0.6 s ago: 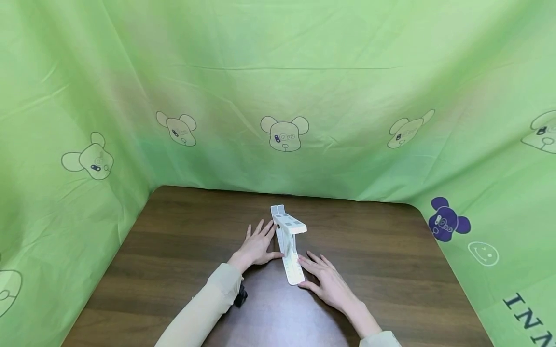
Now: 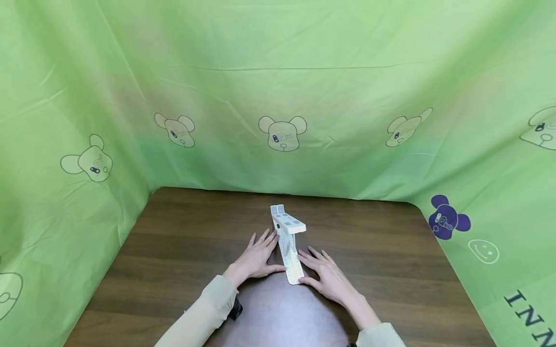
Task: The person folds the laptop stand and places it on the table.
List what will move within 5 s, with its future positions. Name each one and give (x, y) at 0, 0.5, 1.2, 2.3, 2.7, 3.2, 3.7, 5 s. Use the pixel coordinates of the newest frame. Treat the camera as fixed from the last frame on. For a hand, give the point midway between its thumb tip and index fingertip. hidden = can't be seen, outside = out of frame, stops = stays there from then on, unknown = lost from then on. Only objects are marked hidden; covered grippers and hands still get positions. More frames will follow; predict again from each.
right hand: (313, 268) (310, 268) (308, 268) (315, 251) (318, 227) (314, 224) (314, 219) (317, 195)

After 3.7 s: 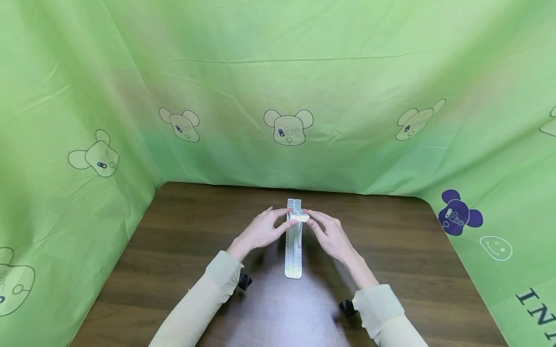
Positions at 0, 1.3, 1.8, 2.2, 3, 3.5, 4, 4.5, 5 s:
left hand: (308, 214) (310, 191) (311, 190) (311, 190) (313, 185) (297, 202) (305, 214) (305, 213) (305, 209)
right hand: (320, 215) (323, 191) (323, 187) (323, 189) (326, 191) (325, 213) (318, 221) (316, 222) (316, 215)

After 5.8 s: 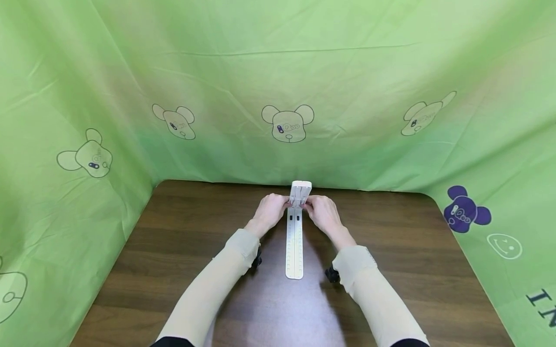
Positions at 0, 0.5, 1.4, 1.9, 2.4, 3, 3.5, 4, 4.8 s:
white folding laptop stand: (295, 225) (294, 224) (293, 225) (293, 228) (292, 233) stops
left hand: (305, 205) (305, 202) (305, 197) (310, 197) (308, 208) (304, 227) (303, 242) (302, 252) (302, 255)
right hand: (318, 205) (322, 205) (319, 189) (318, 194) (317, 205) (314, 226) (315, 245) (311, 254) (312, 257)

